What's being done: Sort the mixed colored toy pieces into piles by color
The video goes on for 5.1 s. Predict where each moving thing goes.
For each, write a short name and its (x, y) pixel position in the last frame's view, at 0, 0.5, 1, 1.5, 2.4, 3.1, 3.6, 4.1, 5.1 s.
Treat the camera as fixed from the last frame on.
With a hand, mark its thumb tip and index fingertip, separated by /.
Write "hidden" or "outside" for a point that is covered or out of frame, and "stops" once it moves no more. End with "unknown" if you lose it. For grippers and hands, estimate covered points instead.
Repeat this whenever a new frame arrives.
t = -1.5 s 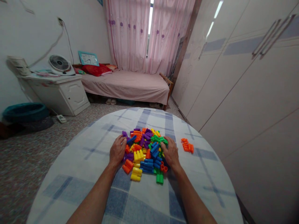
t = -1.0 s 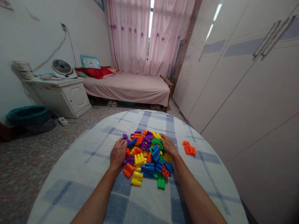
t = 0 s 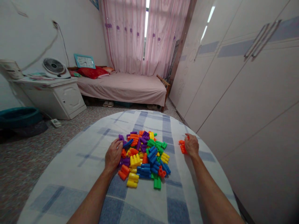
orange toy piece: hidden hidden hidden (154, 139) (188, 141) hidden hidden hidden hidden
yellow toy piece: (152, 135) (152, 135) (152, 135) (151, 134) (159, 139) (159, 139) (159, 137) stops
right hand: (185, 137)/(184, 135) (171, 137)/(171, 135) (154, 139)/(154, 138) (156, 142)/(156, 140) (189, 141)/(188, 139) (176, 141)/(175, 139) (158, 143)/(161, 145) (157, 143)/(158, 144) (193, 143)/(192, 141)

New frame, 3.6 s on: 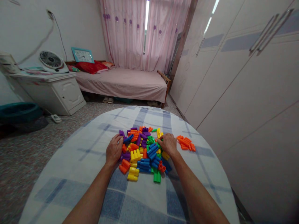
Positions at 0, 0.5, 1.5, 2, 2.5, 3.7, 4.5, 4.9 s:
left hand: (122, 138)/(124, 137) (122, 139)/(124, 137) (122, 139)/(124, 137) (122, 138)/(124, 137) (122, 138)/(124, 137) (122, 140)/(124, 137) (123, 139)/(125, 137) (129, 141)/(128, 137)
right hand: (158, 139)/(161, 140) (157, 139)/(158, 140) (192, 139)/(191, 137) (193, 139)/(190, 137) (182, 143)/(181, 138) (171, 149)/(169, 145) stops

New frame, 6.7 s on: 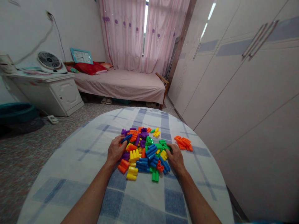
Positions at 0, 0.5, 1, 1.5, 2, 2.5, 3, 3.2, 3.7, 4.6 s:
bunch of orange toy pieces: (184, 143) (183, 142) (176, 138) (170, 131) (173, 133) stops
green toy piece: (167, 147) (166, 148) (166, 148) (166, 148) (167, 148) (182, 147) (184, 149) stops
green toy piece: (163, 142) (163, 142) (163, 142) (163, 142) (163, 142) (163, 142) (163, 142) (162, 142) (171, 141) (184, 144)
right hand: (167, 149)/(166, 145) (183, 144)/(193, 139) (173, 138)/(183, 133) (166, 133)/(174, 127) (169, 149)/(168, 145) (181, 149)/(181, 144) (177, 148)/(176, 141) (167, 146)/(163, 140) (171, 142)/(171, 139) (159, 147)/(157, 142)

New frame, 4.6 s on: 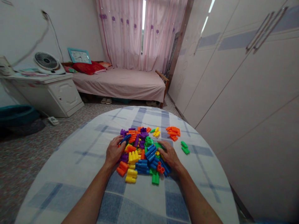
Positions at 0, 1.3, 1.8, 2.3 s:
green toy piece: (159, 146) (159, 147) (161, 148) (180, 145)
right hand: (159, 148)/(157, 142) (162, 148)/(160, 143) (164, 149)/(161, 144) (183, 145)/(181, 141)

